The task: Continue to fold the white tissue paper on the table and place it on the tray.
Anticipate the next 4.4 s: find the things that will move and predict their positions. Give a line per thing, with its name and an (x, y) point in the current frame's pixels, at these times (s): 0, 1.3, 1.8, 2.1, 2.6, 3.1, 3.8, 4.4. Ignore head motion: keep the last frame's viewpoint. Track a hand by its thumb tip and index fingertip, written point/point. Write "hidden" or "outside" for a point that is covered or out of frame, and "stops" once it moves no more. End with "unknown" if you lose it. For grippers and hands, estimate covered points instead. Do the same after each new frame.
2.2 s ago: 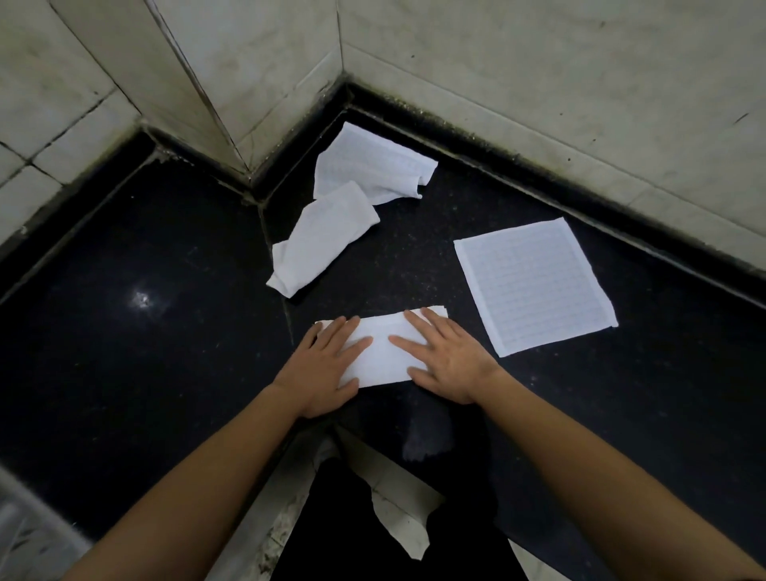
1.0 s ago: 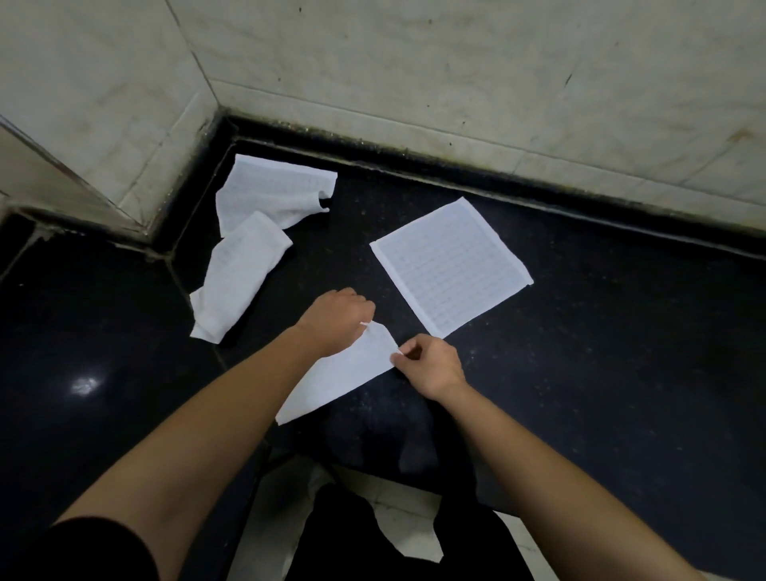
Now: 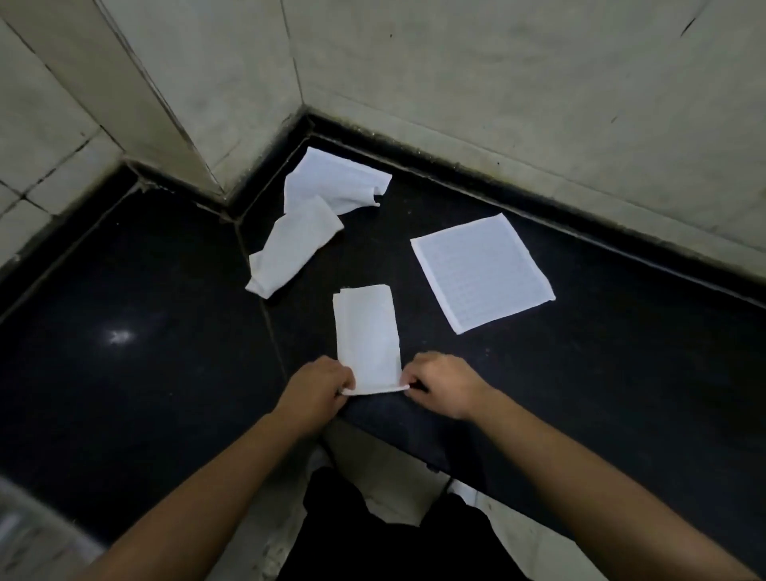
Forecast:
white square cloth: (367, 340) (364, 344) (364, 336) (368, 335) (370, 339) (363, 339) (364, 347) (382, 297)
left hand: (337, 407)/(345, 398) (338, 341)/(333, 340) (333, 320)/(329, 325) (344, 340)/(350, 317) (353, 343)/(354, 314) (343, 361)/(333, 318) (366, 315)/(395, 306) (363, 294)/(370, 285)
right hand: (408, 391)/(406, 389) (390, 328)/(394, 329) (387, 305)/(389, 302) (392, 320)/(392, 331) (391, 341)/(407, 351) (379, 353)/(386, 311) (388, 357)/(396, 358) (407, 315)/(405, 309)

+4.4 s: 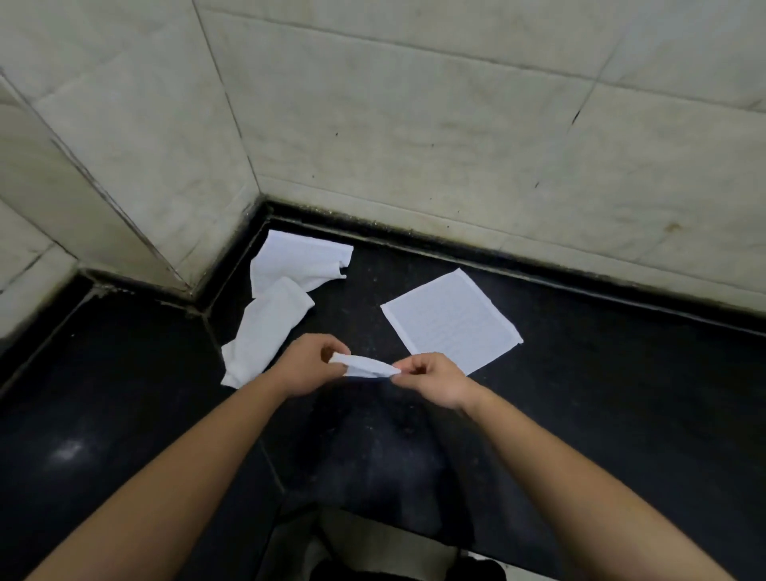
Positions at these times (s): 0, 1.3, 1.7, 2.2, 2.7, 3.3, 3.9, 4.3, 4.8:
white square cloth: (364, 365) outside outside outside outside outside outside outside outside
left hand: (345, 366)/(351, 355) outside outside outside outside outside outside outside outside
right hand: (391, 380)/(389, 374) outside outside outside outside outside outside outside outside

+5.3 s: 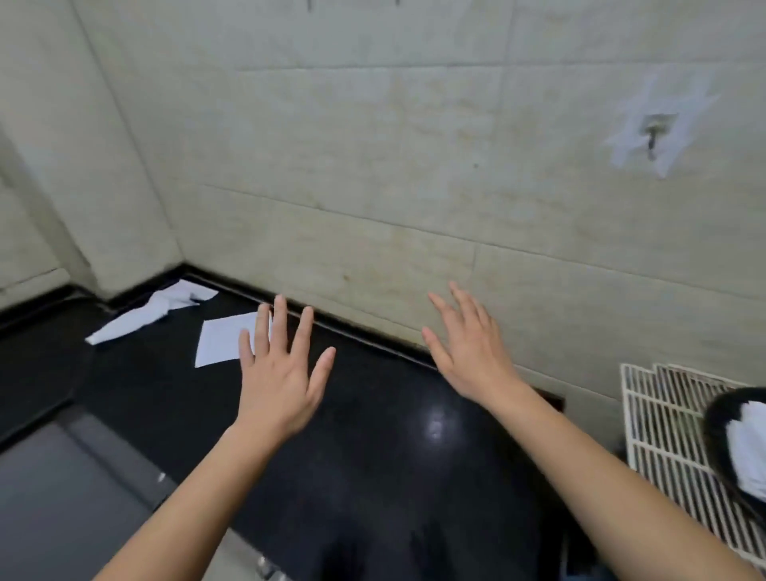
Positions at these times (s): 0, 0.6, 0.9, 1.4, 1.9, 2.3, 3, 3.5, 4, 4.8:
white square cloth: (227, 339) (227, 339) (227, 339) (227, 339) (227, 339) (200, 352) (149, 337) (154, 300) (148, 379) (155, 371)
left hand: (325, 352)/(302, 316) outside (53, 364)/(44, 336) (135, 316)/(136, 296) (182, 356)/(202, 346) (130, 385)/(154, 370) (107, 314)/(115, 303) (104, 282)/(107, 280) (75, 399)/(82, 407) (119, 357)/(121, 356)
right hand: (426, 331)/(434, 301) (147, 347)/(160, 312) (157, 344)/(169, 316) (200, 315)/(214, 295) (224, 354)/(237, 332) (204, 365)/(209, 351) (159, 317)/(160, 312) (164, 285)/(167, 287) (153, 404)/(154, 408) (185, 357)/(187, 359)

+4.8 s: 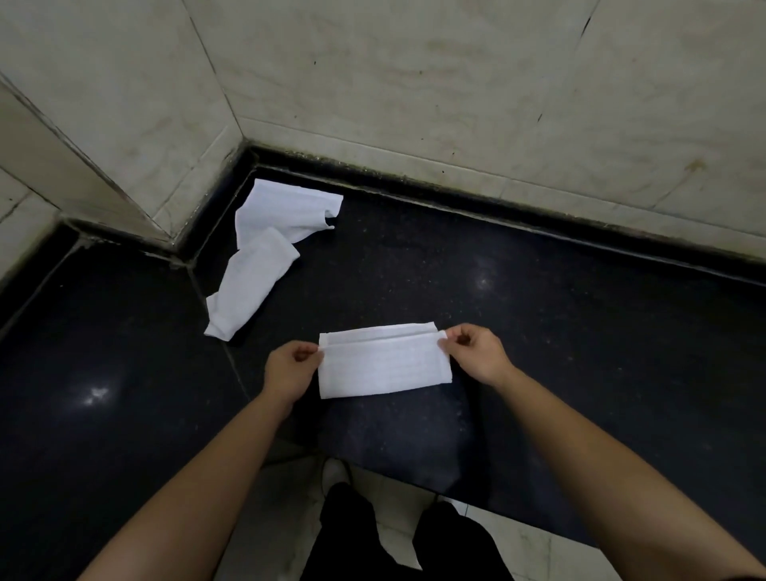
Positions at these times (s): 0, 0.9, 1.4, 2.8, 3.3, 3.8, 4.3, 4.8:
white square cloth: (383, 361) (382, 354) (379, 357) (379, 357) (392, 367) (409, 325) (446, 257) (414, 379)
left hand: (320, 353)/(318, 350) (323, 335)/(315, 328) (354, 375)/(349, 335) (396, 323)/(412, 300) (413, 326)/(435, 319) (413, 278)/(415, 273) (415, 272)/(418, 265) (382, 439)/(388, 435)
right hand: (442, 339)/(443, 339) (431, 326)/(438, 319) (398, 364)/(393, 331) (433, 358)/(447, 356) (440, 370)/(445, 373) (454, 297)/(452, 295) (473, 271)/(474, 274) (449, 443)/(446, 432)

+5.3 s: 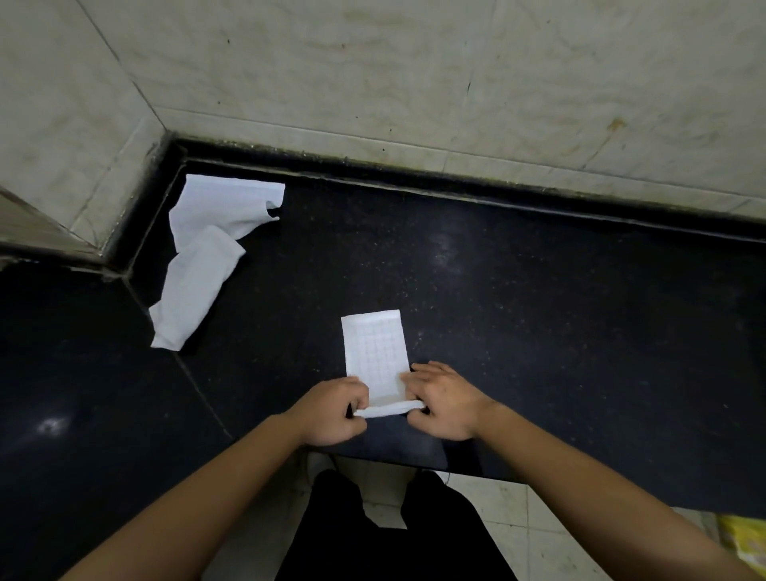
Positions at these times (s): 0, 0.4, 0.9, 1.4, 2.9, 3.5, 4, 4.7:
white square cloth: (377, 362) (377, 344) (375, 338) (373, 340) (387, 292) (486, 288) (765, 496) outside
left hand: (362, 424)/(361, 418) (350, 335)/(345, 329) (344, 321)/(336, 315) (354, 364)/(350, 316) (370, 290)/(373, 283) (463, 241)/(468, 233) (734, 457)/(763, 394) outside
right hand: (411, 412)/(416, 407) (398, 325)/(399, 325) (397, 312)/(400, 301) (394, 358)/(395, 315) (415, 303)/(416, 290) (538, 249)/(520, 260) outside outside

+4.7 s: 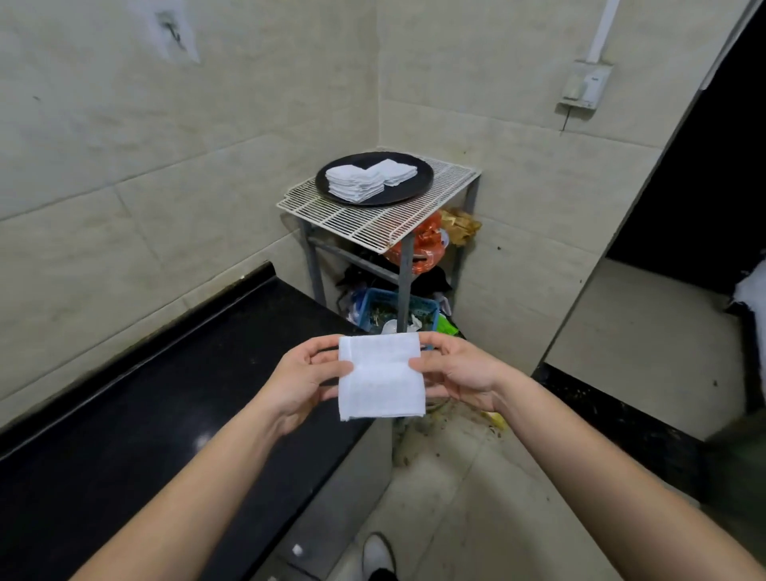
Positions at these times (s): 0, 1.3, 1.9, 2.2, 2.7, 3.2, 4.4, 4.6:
white square cloth: (381, 375) (395, 154) (392, 167) (398, 161) (400, 159) (400, 159) hidden hidden
left hand: (352, 368)/(352, 345) (381, 156)/(367, 149) (377, 169)/(361, 165) (381, 161)/(365, 153) (389, 157)/(374, 142) (306, 192)/(273, 184) unknown
right hand: (411, 364)/(402, 345) (403, 146)/(398, 141) (398, 159)/(392, 153) (400, 148)/(394, 141) (404, 152)/(396, 148) (331, 168)/(316, 160) outside outside

